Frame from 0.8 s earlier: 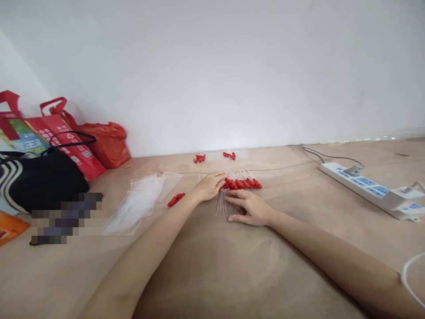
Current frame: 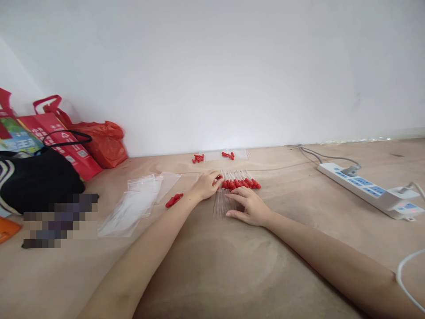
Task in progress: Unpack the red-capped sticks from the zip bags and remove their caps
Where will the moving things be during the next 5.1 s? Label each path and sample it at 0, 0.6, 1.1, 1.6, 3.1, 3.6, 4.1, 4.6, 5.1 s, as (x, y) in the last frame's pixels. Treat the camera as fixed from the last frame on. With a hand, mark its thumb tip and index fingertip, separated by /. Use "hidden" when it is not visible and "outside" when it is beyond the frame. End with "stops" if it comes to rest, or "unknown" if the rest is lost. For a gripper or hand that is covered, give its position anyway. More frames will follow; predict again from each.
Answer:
red rubber cap: (216, 181) (216, 209) (216, 212) (215, 216) (165, 193) (169, 195) stops
red rubber cap: hidden hidden hidden hidden hidden hidden (208, 191) (205, 196) (212, 203)
clear glass tube: hidden hidden hidden hidden hidden hidden hidden (218, 186) (226, 198)
left hand: (222, 180)/(223, 180) (209, 216)/(216, 214) (217, 214)/(220, 213) (213, 217)/(216, 220) (175, 189)/(174, 190) (234, 189)/(227, 188) (216, 188)/(213, 191) (202, 200)/(201, 201) (208, 205)/(209, 203)
right hand: (228, 215)/(224, 198) (229, 210)/(223, 202) (230, 213)/(222, 211) (233, 213)/(231, 213) (227, 203)/(227, 195) (243, 194)/(247, 194) (234, 193)/(236, 185) (234, 186)/(234, 183) (236, 203)/(231, 195)

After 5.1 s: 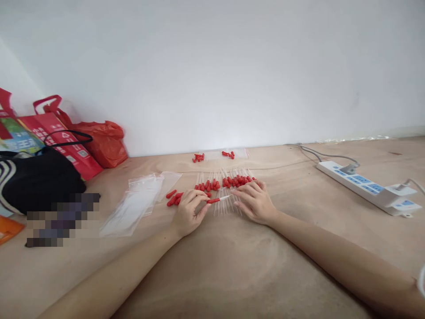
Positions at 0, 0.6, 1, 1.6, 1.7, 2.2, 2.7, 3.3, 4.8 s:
red rubber cap: (213, 201) (221, 209) (221, 211) (220, 212) (219, 211) (190, 196) (171, 191) (170, 194) hidden
clear glass tube: (226, 197) (230, 209) (229, 210) (228, 211) (228, 210) (244, 193) (241, 202) (243, 203) hidden
left hand: (209, 204)/(210, 202) (223, 211)/(223, 211) (222, 211)/(217, 214) (220, 211)/(217, 217) (217, 210)/(215, 215) (193, 195)/(196, 189) (180, 192)/(175, 190) (182, 189)/(180, 191) (211, 210)/(212, 208)
right hand: (236, 201)/(232, 193) (232, 210)/(228, 209) (233, 211)/(232, 210) (234, 213)/(233, 212) (236, 211)/(236, 211) (250, 195)/(247, 194) (242, 198)/(240, 195) (244, 196)/(240, 198) (238, 209)/(232, 200)

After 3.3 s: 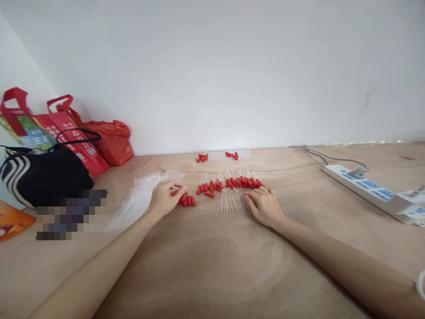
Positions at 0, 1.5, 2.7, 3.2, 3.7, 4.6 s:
red rubber cap: hidden (220, 208) (193, 193) (163, 190) (159, 189) hidden
clear glass tube: hidden (236, 208) (243, 193) (235, 202) hidden hidden
left hand: (185, 188)/(183, 190) (214, 210)/(215, 208) (192, 197)/(197, 190) (176, 192)/(170, 189) (172, 187)/(170, 187) (212, 179)/(209, 182)
right hand: (247, 197)/(244, 199) (241, 210)/(236, 201) (249, 200)/(242, 197) (235, 199)/(234, 197) (232, 204)/(233, 198) (250, 193)/(248, 188)

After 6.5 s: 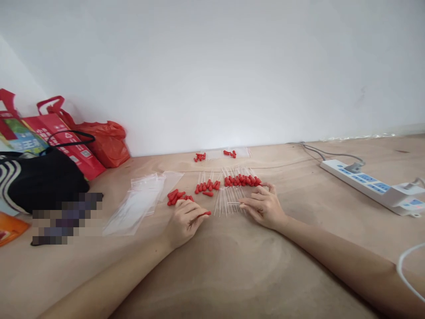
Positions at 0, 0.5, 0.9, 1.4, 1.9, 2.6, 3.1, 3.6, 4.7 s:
red rubber cap: (207, 214) (187, 194) hidden hidden hidden hidden hidden hidden hidden
clear glass tube: (235, 204) (237, 191) (232, 202) hidden hidden hidden hidden hidden hidden
red rubber cap: hidden hidden hidden hidden (199, 188) (218, 210) (221, 213) (201, 207) hidden
clear glass tube: hidden hidden hidden hidden hidden (230, 208) (229, 212) (236, 202) (245, 200)
left hand: (205, 214)/(207, 215) (192, 195)/(190, 189) (200, 192)/(195, 192) (198, 186)/(192, 191) (198, 188)/(196, 190) (222, 214)/(220, 206) (220, 213)/(220, 215) (200, 206)/(204, 204) (205, 183)/(196, 189)
right hand: (244, 204)/(242, 203) (241, 195)/(237, 193) (232, 204)/(233, 196) (239, 196)/(237, 196) (243, 196)/(243, 183) (234, 209)/(229, 207) (235, 210)/(232, 210) (243, 202)/(240, 200) (246, 194)/(247, 188)

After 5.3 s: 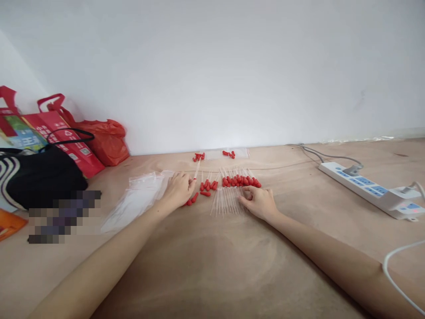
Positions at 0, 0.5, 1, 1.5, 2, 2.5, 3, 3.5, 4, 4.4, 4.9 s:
red rubber cap: (193, 182) (200, 201) (204, 205) (212, 212) (214, 217) (192, 191) (177, 184) (173, 182) hidden hidden hidden
clear glass tube: (197, 168) (211, 190) (219, 201) (225, 211) (226, 215) (238, 193) (238, 202) hidden hidden hidden hidden
left hand: (195, 181)/(191, 188) (200, 203)/(198, 205) (204, 207)/(207, 204) (214, 215)/(216, 209) (214, 215)/(214, 217) (189, 195)/(194, 189) (183, 186)/(178, 185) (183, 181)/(179, 185) (204, 182)/(196, 188) (206, 184)/(197, 189) (196, 182)/(193, 186)
right hand: (240, 196)/(242, 193) (241, 196)/(242, 190) (246, 192)/(243, 186) (232, 211)/(228, 209) (235, 215)/(233, 214) (247, 197)/(243, 196) (240, 200)/(239, 198) (238, 203)/(240, 198) (247, 193)/(248, 197) (246, 194)/(244, 198) (248, 190)/(246, 183)

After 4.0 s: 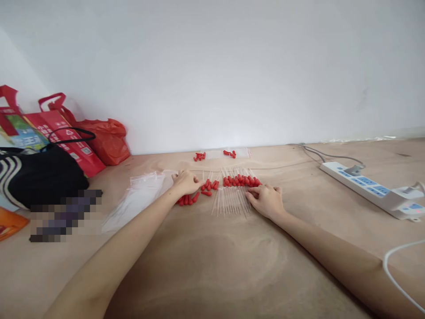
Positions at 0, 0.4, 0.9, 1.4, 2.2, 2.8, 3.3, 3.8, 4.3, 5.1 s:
red rubber cap: hidden hidden (197, 178) (211, 210) (205, 214) (209, 189) (179, 172) (181, 173) hidden hidden
clear glass tube: hidden hidden (202, 169) (226, 209) (226, 215) (219, 197) (208, 203) (210, 203) stops
left hand: (205, 182)/(197, 187) (207, 184)/(198, 189) (197, 182)/(194, 185) (210, 211)/(212, 210) (202, 214)/(204, 218) (210, 195)/(208, 194) (186, 180)/(180, 178) (188, 176)/(184, 181) (188, 189)/(190, 184) unknown
right hand: (249, 193)/(249, 197) (247, 194)/(245, 198) (249, 190)/(247, 183) (234, 210)/(229, 206) (240, 215)/(238, 214) (223, 197)/(222, 199) (201, 216)/(207, 211) (210, 211)/(213, 206) (248, 196)/(246, 197) (248, 193)/(248, 195)

